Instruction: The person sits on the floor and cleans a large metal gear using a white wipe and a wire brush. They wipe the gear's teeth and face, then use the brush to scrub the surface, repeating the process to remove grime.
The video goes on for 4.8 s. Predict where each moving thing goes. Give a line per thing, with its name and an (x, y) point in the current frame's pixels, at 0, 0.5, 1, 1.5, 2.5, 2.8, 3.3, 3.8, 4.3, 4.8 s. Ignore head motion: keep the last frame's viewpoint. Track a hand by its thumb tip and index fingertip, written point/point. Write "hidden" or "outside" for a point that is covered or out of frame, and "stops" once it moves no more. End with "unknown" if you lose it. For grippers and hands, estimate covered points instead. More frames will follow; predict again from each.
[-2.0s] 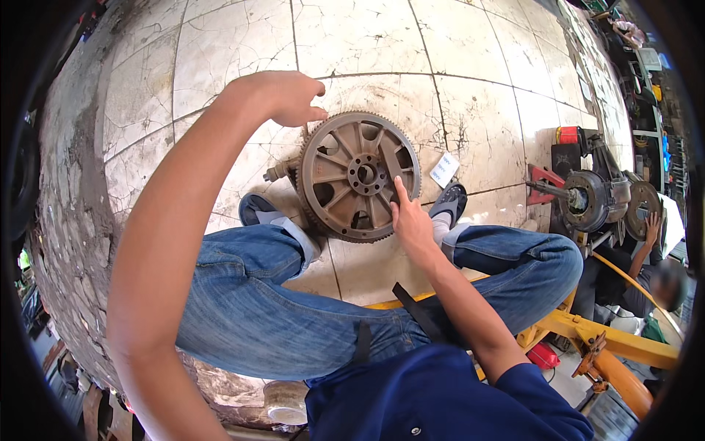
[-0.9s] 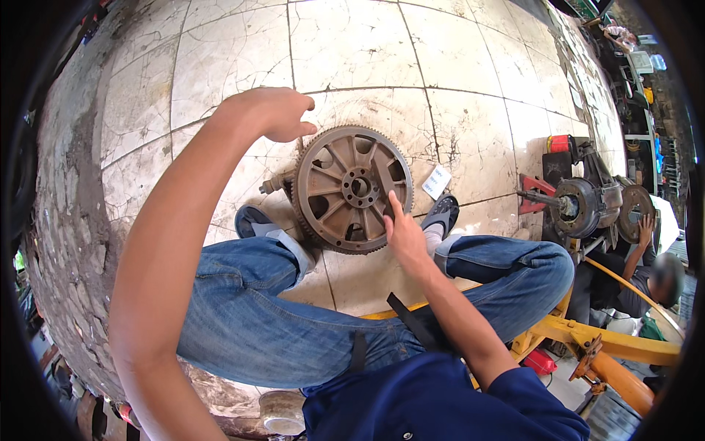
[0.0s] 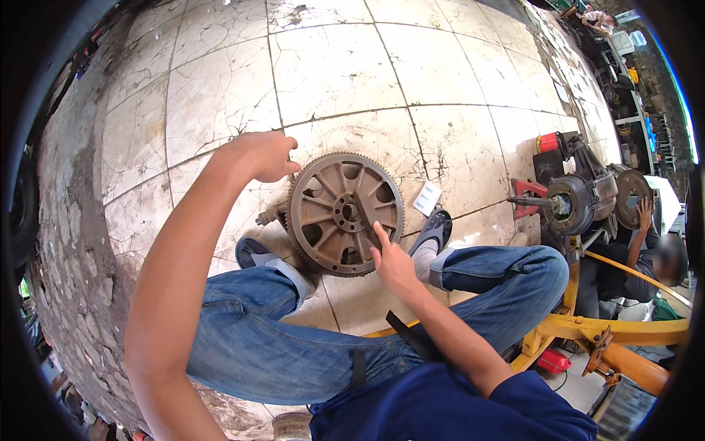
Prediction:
wooden-handled wire brush: (369, 217) (364, 198) (376, 191) (377, 202) (372, 204) (344, 221) (338, 215) (332, 211) (342, 204) (380, 191)
right hand: (373, 250)/(377, 222) (372, 233)/(378, 207) (382, 222)/(386, 197) (387, 230)/(391, 206) (380, 234)/(385, 209) (362, 254)/(363, 227) (363, 251)/(356, 224) (360, 244)/(355, 218) (361, 240)/(358, 213) (383, 221)/(396, 198)

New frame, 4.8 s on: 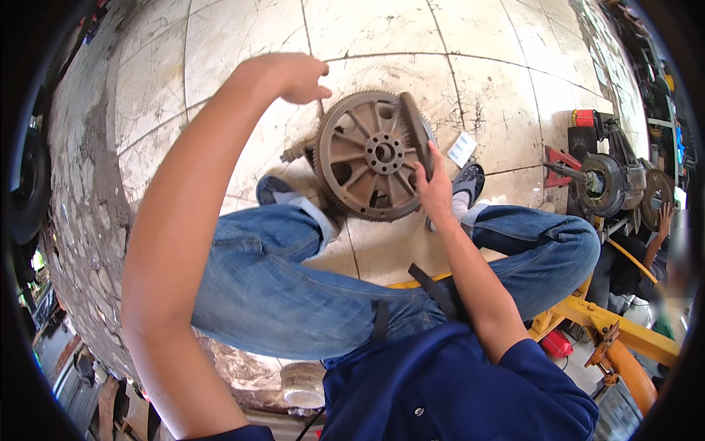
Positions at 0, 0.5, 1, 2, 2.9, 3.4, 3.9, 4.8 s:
large toothed metal flywheel gear: (374, 155) (374, 155) (374, 155) (366, 157) (404, 150) (414, 161) (420, 154) (414, 150)
wooden-handled wire brush: (418, 132) (447, 94) stops
red sandpaper sheet with white backing: (462, 149) (462, 149) (461, 148) (459, 147) (464, 113) (453, 83) (494, 111) (466, 133)
left hand: (324, 91)/(319, 71) (307, 113)/(301, 95) (348, 107)/(338, 91) (310, 145)/(305, 155) (343, 119)/(349, 130) (401, 148)/(384, 146) (445, 166)/(418, 147) (425, 148)/(417, 137)
right hand: (417, 165)/(432, 143) (463, 142)/(475, 134) (439, 164)/(451, 156) (440, 155)/(443, 150) (473, 120)/(472, 113) (443, 86)/(453, 80) (482, 125)/(478, 105) (453, 175)/(454, 130)

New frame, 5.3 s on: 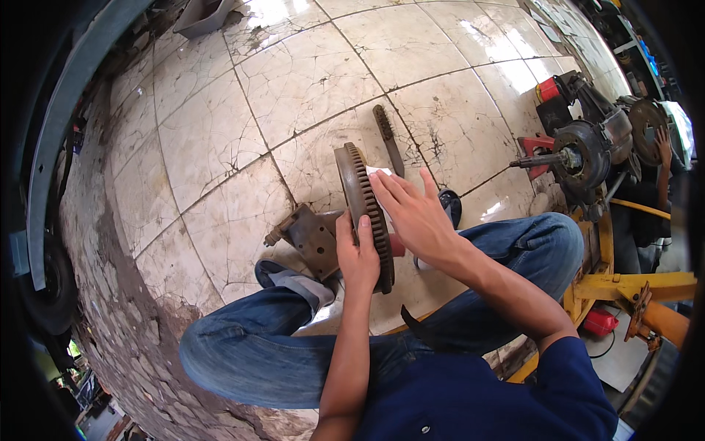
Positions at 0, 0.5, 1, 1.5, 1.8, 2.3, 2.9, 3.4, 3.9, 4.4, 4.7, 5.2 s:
red sandpaper sheet with white backing: (381, 180) (397, 190) (396, 181) (396, 193) (393, 179) (392, 186) (390, 177) (393, 179) (391, 178) (401, 185) (365, 156) (362, 153)
right hand: (388, 215)/(378, 177) (391, 219)/(380, 183) (389, 216)/(379, 180) (391, 226)/(378, 191) (390, 212)/(375, 176) (390, 216)/(377, 183) (386, 208)/(374, 173) (392, 211)/(378, 180) (386, 209)/(373, 175) (401, 215)/(382, 183) (395, 176)/(368, 155) (381, 177)/(366, 152)

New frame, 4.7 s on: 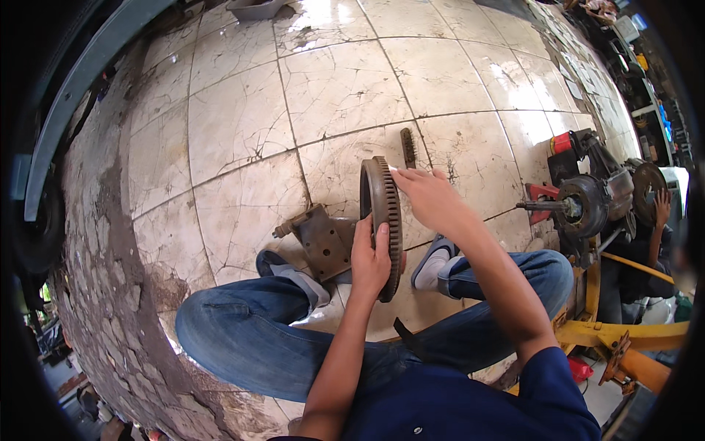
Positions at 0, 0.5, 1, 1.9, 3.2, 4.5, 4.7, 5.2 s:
red sandpaper sheet with white backing: (394, 171) (392, 168) (391, 167) (403, 182) (419, 193) (416, 187) (417, 190) (418, 201)
left hand: (383, 229)/(380, 219) (386, 230)/(380, 220) (384, 227)/(380, 216) (374, 227)/(375, 219) (378, 235)/(379, 224) (366, 231)/(371, 226) (370, 228)/(371, 222) (374, 227)/(376, 223)
right hand: (417, 195)/(397, 171) (405, 193)/(396, 168) (410, 192)/(398, 166) (397, 208)/(393, 176) (439, 219)/(411, 194) (419, 197)/(421, 179) (417, 194)/(424, 164) (436, 197)/(428, 177)

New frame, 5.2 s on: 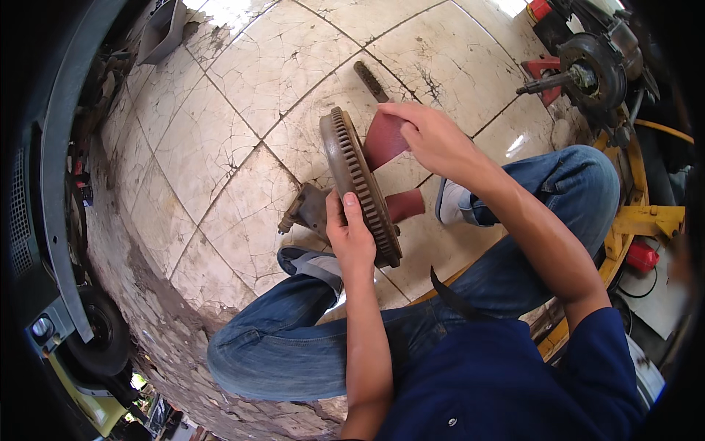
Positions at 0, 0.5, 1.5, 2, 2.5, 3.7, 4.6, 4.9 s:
large toothed metal flywheel gear: (359, 186) (361, 185) (367, 199) (366, 204) (351, 201) (358, 203) (368, 197) (365, 199)
red sandpaper sheet with white backing: (384, 139) (432, 121) (385, 120) (386, 142) (371, 225) (344, 178) (367, 141) (358, 142)
left hand: (346, 192)/(353, 184) (354, 188)/(360, 179) (355, 194)/(356, 194) (324, 200)/(344, 201) (310, 206)/(330, 205) (325, 198)/(342, 203) (356, 187)/(364, 190) (347, 190)/(355, 191)
right hand: (402, 126)/(383, 106) (436, 113)/(431, 103) (402, 119)/(399, 93) (394, 151)/(395, 134) (369, 251)/(367, 215) (368, 199)/(354, 173) (371, 144)/(360, 139) (367, 154)/(356, 138)

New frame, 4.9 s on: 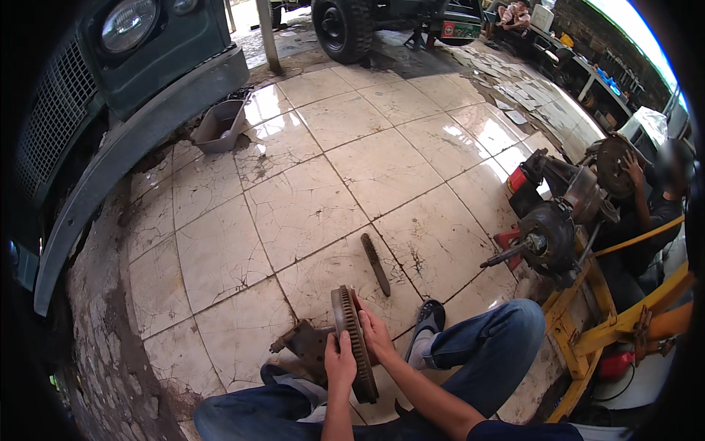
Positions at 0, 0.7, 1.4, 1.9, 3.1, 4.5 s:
red sandpaper sheet with white backing: (356, 301) (358, 300) (346, 295) (376, 316) (390, 324) (405, 338)
right hand: (361, 311)/(355, 298) (360, 300)/(354, 289) (355, 306)/(350, 291) (389, 320)/(375, 305) (391, 299)/(387, 312) (399, 316)/(411, 326)

